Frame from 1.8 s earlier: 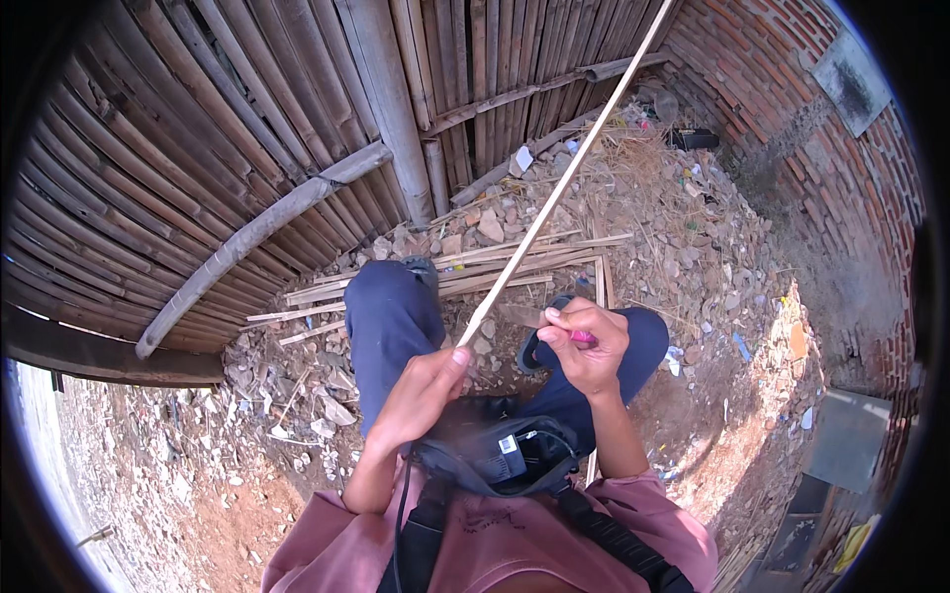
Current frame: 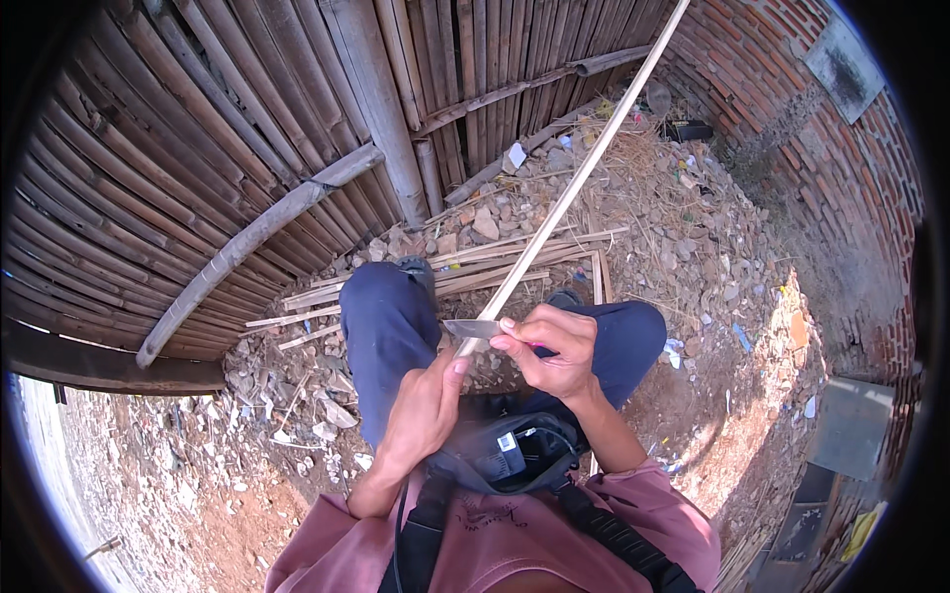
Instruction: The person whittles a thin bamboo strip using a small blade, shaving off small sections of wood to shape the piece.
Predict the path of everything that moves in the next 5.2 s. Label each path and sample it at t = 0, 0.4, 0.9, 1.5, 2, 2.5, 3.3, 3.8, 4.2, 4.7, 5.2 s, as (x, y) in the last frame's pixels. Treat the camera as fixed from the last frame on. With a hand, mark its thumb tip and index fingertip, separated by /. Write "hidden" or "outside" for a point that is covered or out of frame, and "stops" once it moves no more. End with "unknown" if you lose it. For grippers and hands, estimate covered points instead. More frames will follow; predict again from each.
long thin bamboo strip: (561, 205) (560, 203) (535, 204) (510, 213) (528, 214) (494, 200) (535, 212) (553, 216) (543, 212) (547, 221) (540, 216)
small knife with pink handle: (500, 332) (507, 319) (632, 227) (564, 259) (525, 269) (568, 274) (491, 335) (492, 341) (502, 330) (498, 329) (508, 313)
left hand: (459, 356)/(456, 374) (452, 357)/(448, 372) (436, 366)/(427, 385) (446, 352)/(436, 357) (450, 353)/(443, 359) (421, 335)/(436, 333) (456, 351)/(448, 336) (459, 349)/(455, 353) (448, 344)/(455, 336) (470, 354)/(471, 332) (465, 353)/(464, 332)
right hand: (497, 337)/(509, 329) (506, 320)/(525, 318) (628, 230)/(623, 221) (559, 275)/(570, 267) (533, 276)/(538, 286) (557, 287)/(571, 277) (482, 348)/(504, 337) (483, 352)/(510, 345) (488, 341)/(514, 333) (492, 334)/(519, 334) (492, 327)/(514, 329)

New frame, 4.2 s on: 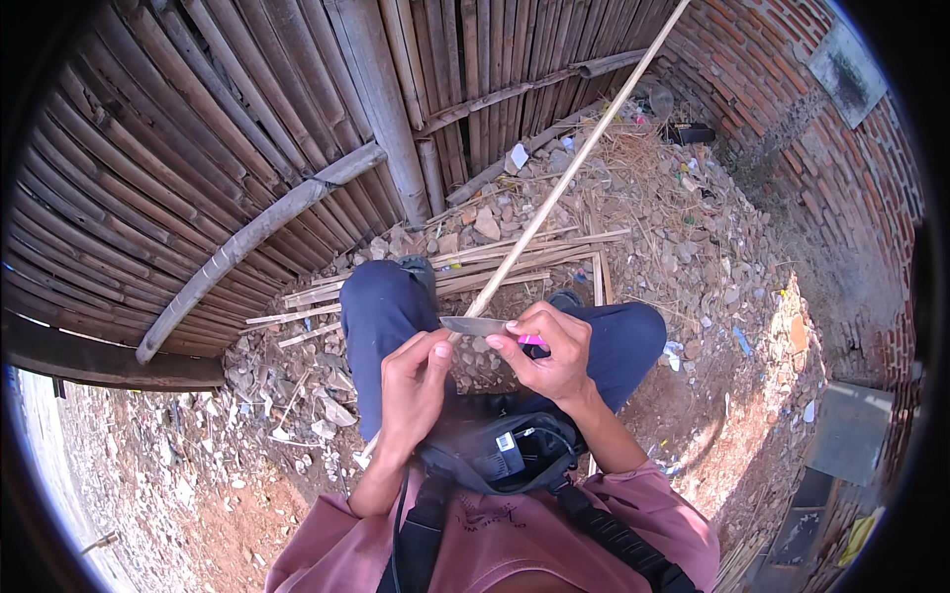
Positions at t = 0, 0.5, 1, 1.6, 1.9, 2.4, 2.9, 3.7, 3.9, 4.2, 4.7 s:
long thin bamboo strip: (543, 212) (548, 221) (540, 216) (530, 217) (537, 216) (543, 217) (540, 219) (529, 227) (545, 226) stops
small knife with pink handle: (502, 329) (497, 329) (508, 312) (527, 277) (526, 280) (510, 294) (520, 279) (553, 254) (539, 275) (511, 306) (539, 278)
left hand: (447, 343)/(454, 335) (469, 353)/(470, 331) (464, 352)/(463, 331) (457, 354)/(453, 332) (459, 359)/(456, 338) (455, 355)/(452, 332) (451, 359)/(450, 337) (439, 369)/(440, 348) (443, 364)/(443, 347) (442, 364)/(452, 369) (455, 351)/(456, 361)
right hand: (487, 340)/(513, 333) (491, 333)/(518, 333) (492, 326)/(513, 328) (510, 287)/(537, 295) (509, 291)/(535, 298) (501, 297)/(528, 307) (508, 286)/(532, 293) (550, 252)/(571, 269) (528, 278)/(553, 286) (501, 318)/(529, 302) (547, 288)/(542, 278)

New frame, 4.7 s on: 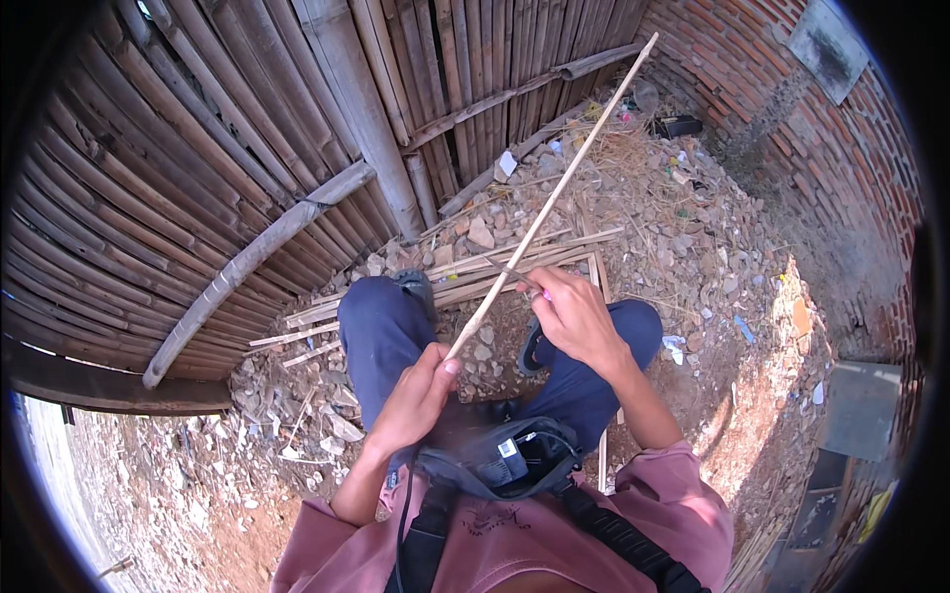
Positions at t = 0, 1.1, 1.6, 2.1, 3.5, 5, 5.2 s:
long thin bamboo strip: (534, 230) (528, 203) (507, 199) (518, 214) (512, 228) (490, 233) (480, 234)
small knife with pink handle: (530, 283) (498, 308) (496, 268) (502, 267) (524, 236) (535, 191) (525, 191)
left hand: (452, 360)/(454, 370) (460, 345)/(452, 348) (454, 341)/(444, 343) (456, 349)/(447, 355) (449, 364)/(441, 371) (421, 384)/(416, 397) (416, 385)/(411, 397)
right hand: (539, 293)/(533, 283) (507, 299)/(510, 300) (510, 269)/(509, 269) (515, 255)/(511, 256) (531, 241)/(526, 239) (542, 202)/(544, 206) (536, 201)/(539, 205)

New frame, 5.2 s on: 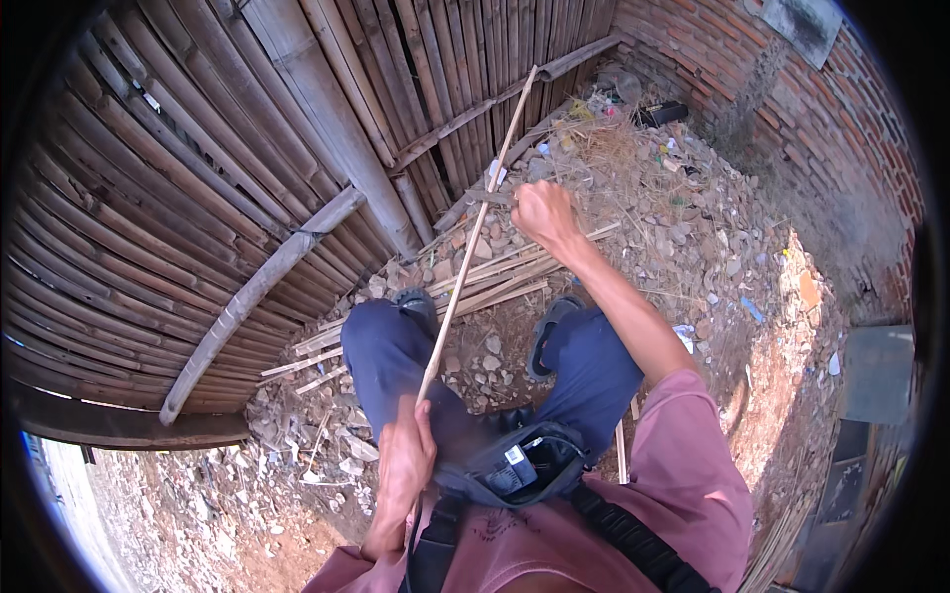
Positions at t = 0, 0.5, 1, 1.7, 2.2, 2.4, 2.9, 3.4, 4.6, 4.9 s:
long thin bamboo strip: (469, 249) (478, 248) (475, 228) (507, 222) (461, 186) (469, 187) (475, 191) (467, 198) (481, 202) (480, 203)
small knife with pink handle: (512, 200) (511, 208) (543, 178) (569, 170) (501, 255) (472, 291) (484, 262) (478, 262) (477, 262) (490, 237)
left hand: (421, 403)/(417, 414) (425, 406)/(422, 416) (419, 401)/(418, 415) (440, 379)/(420, 368) (439, 339)/(428, 344) (449, 329)/(438, 333) (461, 330)/(446, 332) (455, 327)/(445, 336) (459, 343)/(449, 349) (458, 345)/(449, 353)
right hand: (524, 209)/(527, 213) (520, 213)/(523, 217) (527, 176)/(503, 175) (549, 156)/(527, 157) (495, 259)/(484, 262) (473, 284)/(467, 278) (486, 264)/(486, 262) (482, 256)/(476, 253) (487, 257)/(482, 256) (492, 243)/(488, 244)

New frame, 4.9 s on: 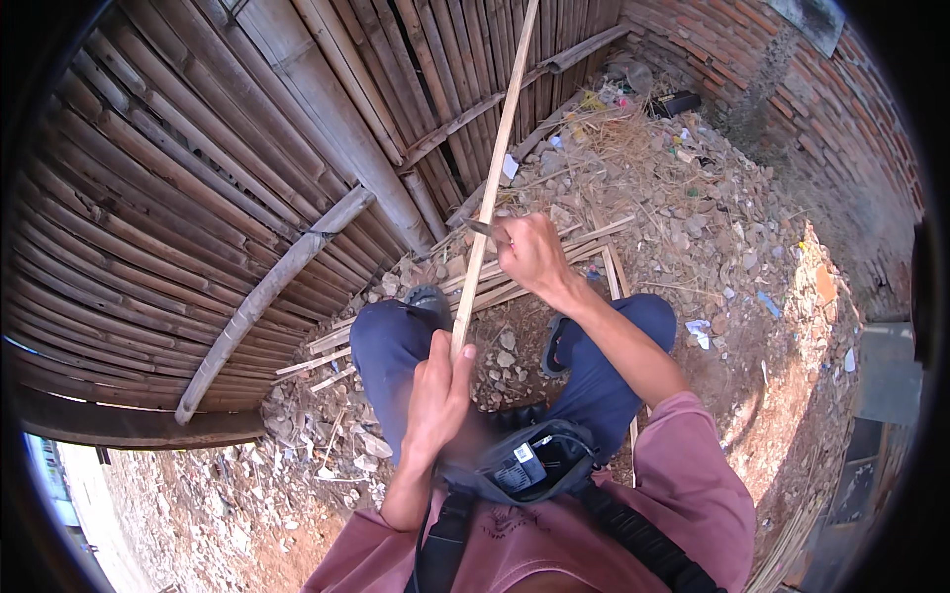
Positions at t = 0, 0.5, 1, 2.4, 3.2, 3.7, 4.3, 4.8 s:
long thin bamboo strip: (488, 200) (477, 201) (503, 214) (489, 206) (493, 214) (502, 222) (507, 240) (497, 220)
small knife with pink handle: (500, 234) (487, 253) (513, 215) (504, 233) (508, 217) (515, 225) (567, 164) (523, 225)
left hand: (467, 345)/(458, 354) (459, 337)/(455, 350) (470, 352)/(462, 363) (457, 345)/(458, 366) (457, 360)/(460, 373) (455, 369)/(452, 382) (449, 390)/(442, 406) (449, 356)/(463, 382)
right hand: (501, 241)/(498, 242) (493, 257)/(487, 254) (519, 226)/(512, 225) (505, 239)/(493, 231) (510, 222)/(504, 227) (516, 214)/(519, 225) (556, 169)/(555, 179) (528, 242)/(533, 216)

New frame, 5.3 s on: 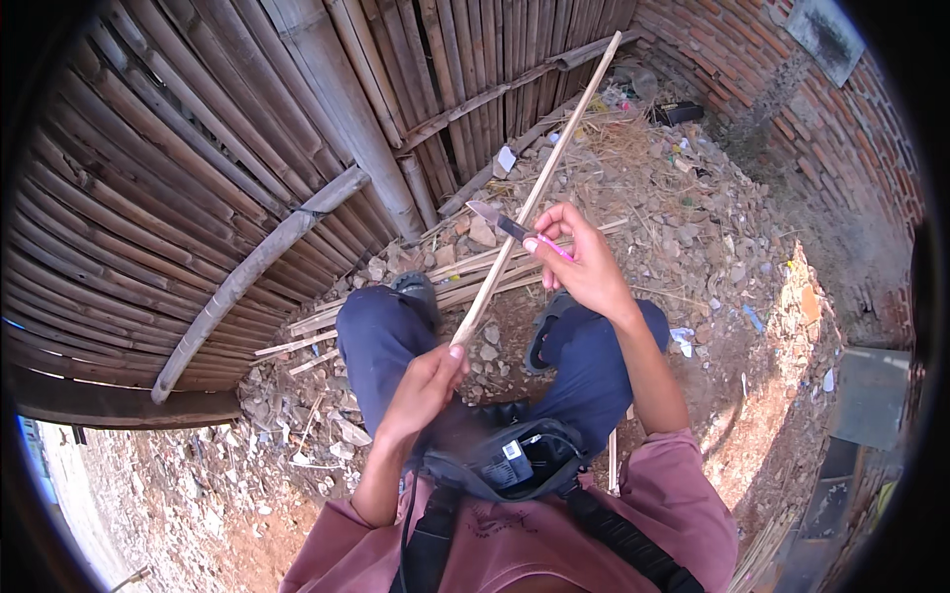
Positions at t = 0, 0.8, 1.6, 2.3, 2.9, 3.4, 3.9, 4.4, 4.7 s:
long thin bamboo strip: (522, 219) (485, 146) (498, 146) (452, 150) (451, 149) (453, 142) (465, 158) (448, 168) (441, 174)
small knife with pink handle: (525, 234) (550, 112) (505, 177) (511, 173) (498, 175) (497, 167) (610, 111) (494, 209) (492, 216)
left hand: (456, 345)/(465, 371) (457, 169)/(477, 204) (493, 213)/(490, 219) (458, 192)/(458, 212) (465, 202)/(455, 215) (463, 205)/(454, 216) (462, 241)/(455, 249) (448, 253)/(438, 256) (448, 251)/(436, 260)
right hand: (531, 240)/(538, 232) (548, 123)/(563, 119) (494, 187)/(516, 176) (506, 181)/(520, 171) (493, 182)/(504, 179) (495, 169)/(508, 166) (602, 109)/(604, 121) (485, 220)/(504, 205) (481, 232)/(505, 215)

